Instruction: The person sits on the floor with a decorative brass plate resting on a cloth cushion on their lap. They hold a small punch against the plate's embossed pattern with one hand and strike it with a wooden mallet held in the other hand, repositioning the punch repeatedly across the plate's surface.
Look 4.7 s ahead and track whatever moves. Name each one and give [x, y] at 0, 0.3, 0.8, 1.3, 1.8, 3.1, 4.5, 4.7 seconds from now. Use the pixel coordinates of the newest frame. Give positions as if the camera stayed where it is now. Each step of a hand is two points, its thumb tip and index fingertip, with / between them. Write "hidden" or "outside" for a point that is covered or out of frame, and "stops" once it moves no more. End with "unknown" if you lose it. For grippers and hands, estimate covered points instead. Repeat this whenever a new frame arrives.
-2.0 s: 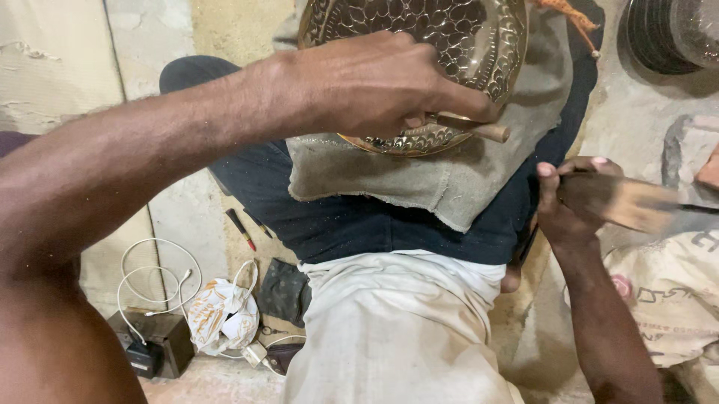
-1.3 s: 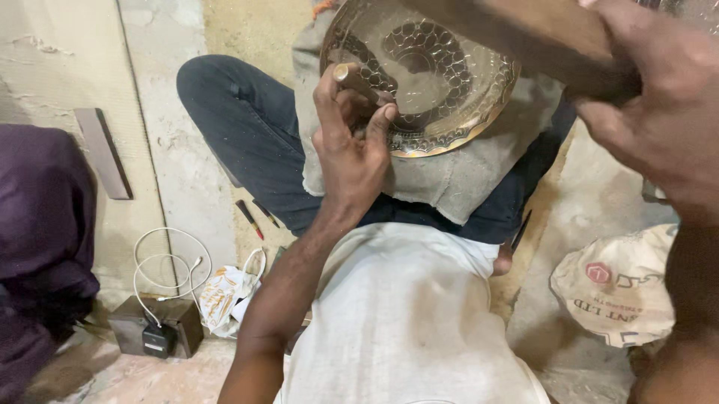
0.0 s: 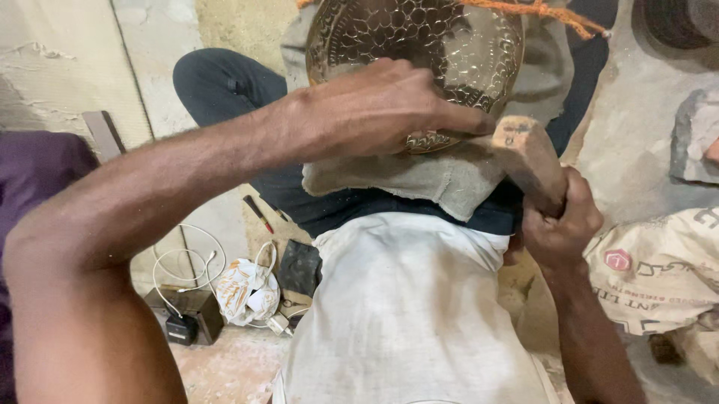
wooden mallet stick: [535, 165] [559, 157] [550, 130] [552, 28] outside [575, 149] [441, 24] outside
small metal punch: [461, 134] [469, 124] [468, 121] [360, 87] [380, 83] [477, 123] [383, 88] [390, 81]
left hand: [424, 127]/[488, 124] [436, 115]/[497, 116] [418, 136]/[502, 106] [391, 105]/[348, 63] [396, 106]/[370, 64] [445, 105]/[503, 111] [396, 104]/[379, 50] [400, 104]/[381, 55]
right hand: [531, 191]/[557, 172] [547, 186]/[577, 173] [556, 154]/[581, 144] [606, 78]/[633, 11] [590, 13]/outside [555, 151]/[586, 145] [594, 2]/outside [620, 21]/outside

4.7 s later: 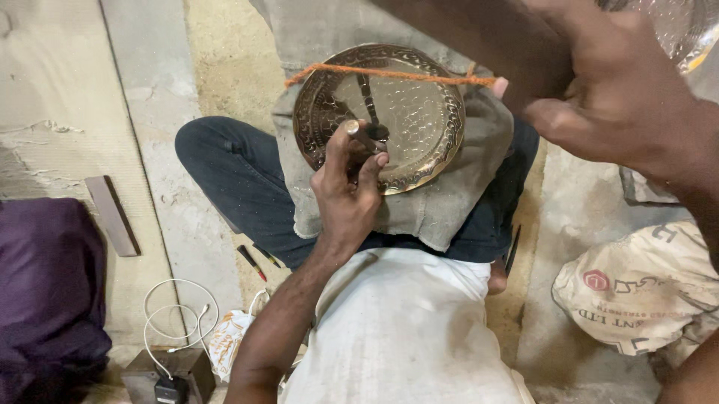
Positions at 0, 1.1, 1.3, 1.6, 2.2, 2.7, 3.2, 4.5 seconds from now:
wooden mallet stick: [483, 34] [501, 175] [514, 161] [520, 178] [477, 99] [403, 80] [441, 83] [534, 152]
small metal punch: [365, 139] [432, 161] [450, 158] [452, 163] [392, 130] [352, 138] [377, 127] [446, 144]
left hand: [376, 157]/[355, 119] [411, 163]/[462, 148] [416, 149]/[469, 147] [408, 149]/[471, 150] [377, 142]/[396, 107] [381, 149]/[345, 127] [378, 140]/[375, 110] [413, 145]/[465, 130]
right hand: [536, 88]/[507, 46] [507, 207]/[531, 189] [501, 201]/[534, 187] [516, 200]/[538, 193] [556, 132]/[558, 96] [539, 102]/[520, 81] [551, 118]/[522, 78] [511, 195]/[547, 179]

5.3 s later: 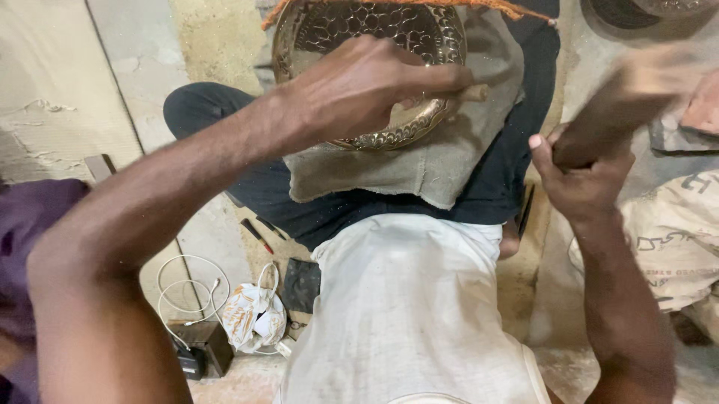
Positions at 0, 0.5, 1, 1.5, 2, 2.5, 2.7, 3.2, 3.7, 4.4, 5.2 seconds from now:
wooden mallet stick: [612, 112] [495, 24] [425, 32] [545, 33] [535, 120] [559, 52] [528, 34] [460, 17] [384, 36] [463, 7] [515, 97]
small metal punch: [455, 94] [388, 68] [350, 93] [427, 68] [459, 113] [438, 74] [394, 67] [366, 76] [347, 93] [378, 53] [433, 92]
left hand: [406, 83]/[473, 79] [375, 87]/[382, 29] [377, 97]/[344, 75] [402, 83]/[444, 40] [419, 94]/[467, 98] [387, 88]/[455, 53] [378, 93]/[409, 29] [374, 81]/[368, 32] [369, 94]/[342, 79] [383, 82]/[372, 27] [400, 99]/[450, 72]
right hand: [535, 143]/[576, 124] [572, 61]/[596, 8] [568, 41]/[579, 9] [576, 74]/[601, 39] [532, 127]/[557, 129] [565, 95]/[596, 69] [572, 61]/[592, 32] [567, 22]/[578, 9] [557, 22]/outside [583, 32]/[575, 1] [526, 123]/[553, 102]

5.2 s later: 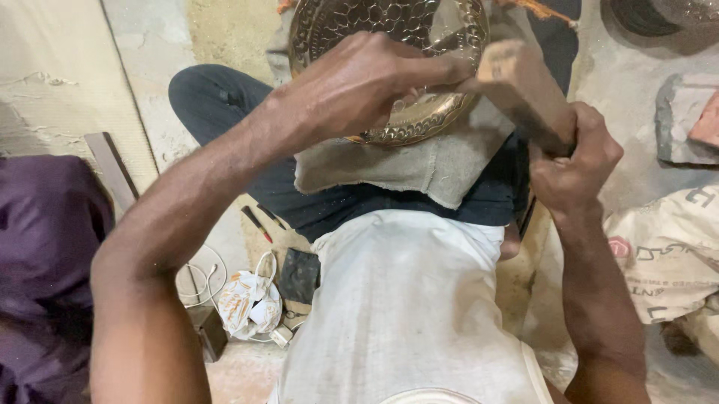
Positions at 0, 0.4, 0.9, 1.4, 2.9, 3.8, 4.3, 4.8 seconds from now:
wooden mallet stick: [530, 99] [532, 101] [444, 30] [428, 29] [585, 94] [386, 18] [492, 15] [597, 48]
small metal punch: [449, 88] [450, 96] [361, 79] [382, 82] [478, 93] [365, 76] [405, 66] [453, 70]
left hand: [415, 93]/[469, 68] [385, 92]/[460, 73] [392, 96]/[364, 70] [403, 98]/[377, 59] [423, 97]/[490, 80] [392, 89]/[375, 68] [397, 81]/[404, 31] [403, 98]/[464, 50]
right hand: [539, 125]/[568, 106] [539, 118]/[561, 107] [600, 63]/[608, 9] [601, 55]/[611, 7] [575, 131]/[597, 127] [591, 43]/[609, 16] [609, 45]/[620, 13] [583, 91]/[614, 70]

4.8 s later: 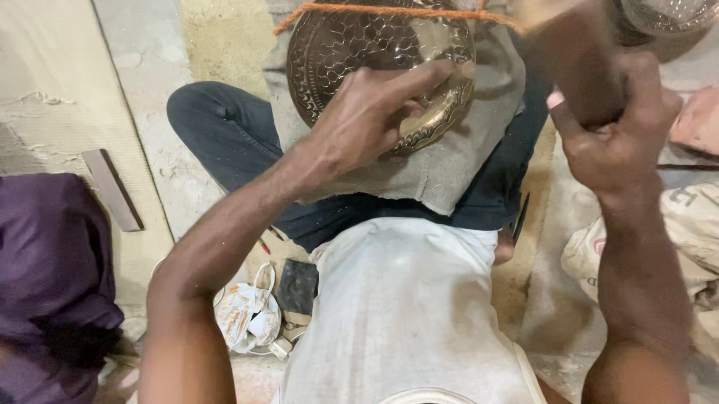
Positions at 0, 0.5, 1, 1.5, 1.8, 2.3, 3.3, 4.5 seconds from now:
wooden mallet stick: [575, 62] [558, 71] [610, 56] [572, 25] [506, 38] [520, 28] [556, 28] outside
small metal punch: [442, 84] [454, 83] [445, 79] [430, 65] [419, 74] [412, 61] hidden [301, 84]
left hand: [396, 110]/[452, 66] [420, 104]/[478, 52] [416, 103]/[464, 54] [408, 105]/[422, 63] [401, 101]/[432, 38] [393, 99]/[414, 41] outside/[322, 396] [331, 141]/[320, 70]
right hand: [565, 101]/[592, 82] [544, 131]/[574, 115] [555, 104]/[600, 62] [595, 67]/[612, 22] [575, 72]/[590, 42] [585, 70]/[607, 28] [509, 107]/[525, 82] [540, 7]/outside

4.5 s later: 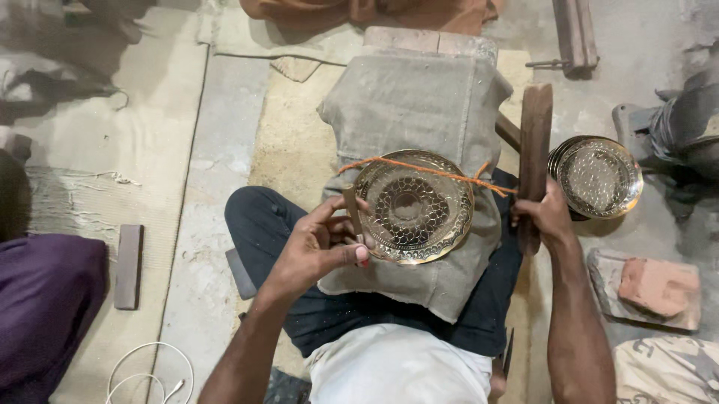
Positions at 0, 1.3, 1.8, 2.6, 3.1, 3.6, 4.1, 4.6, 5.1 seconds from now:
wooden mallet stick: [534, 163] [550, 176] [550, 169] [544, 192] [552, 201] [525, 206] [518, 192] [509, 203] [551, 200]
small metal punch: [353, 213] hidden hidden [364, 235] [363, 200] [388, 188] [440, 186] [452, 202] [451, 206]
right hand: [508, 197]/[514, 168] [512, 182]/[530, 155] [511, 175]/[532, 150] [513, 177]/[565, 157] [515, 196]/[546, 169] [497, 233]/[527, 210] [505, 240]/[537, 224] [507, 240]/[535, 230] [510, 236]/[540, 227]

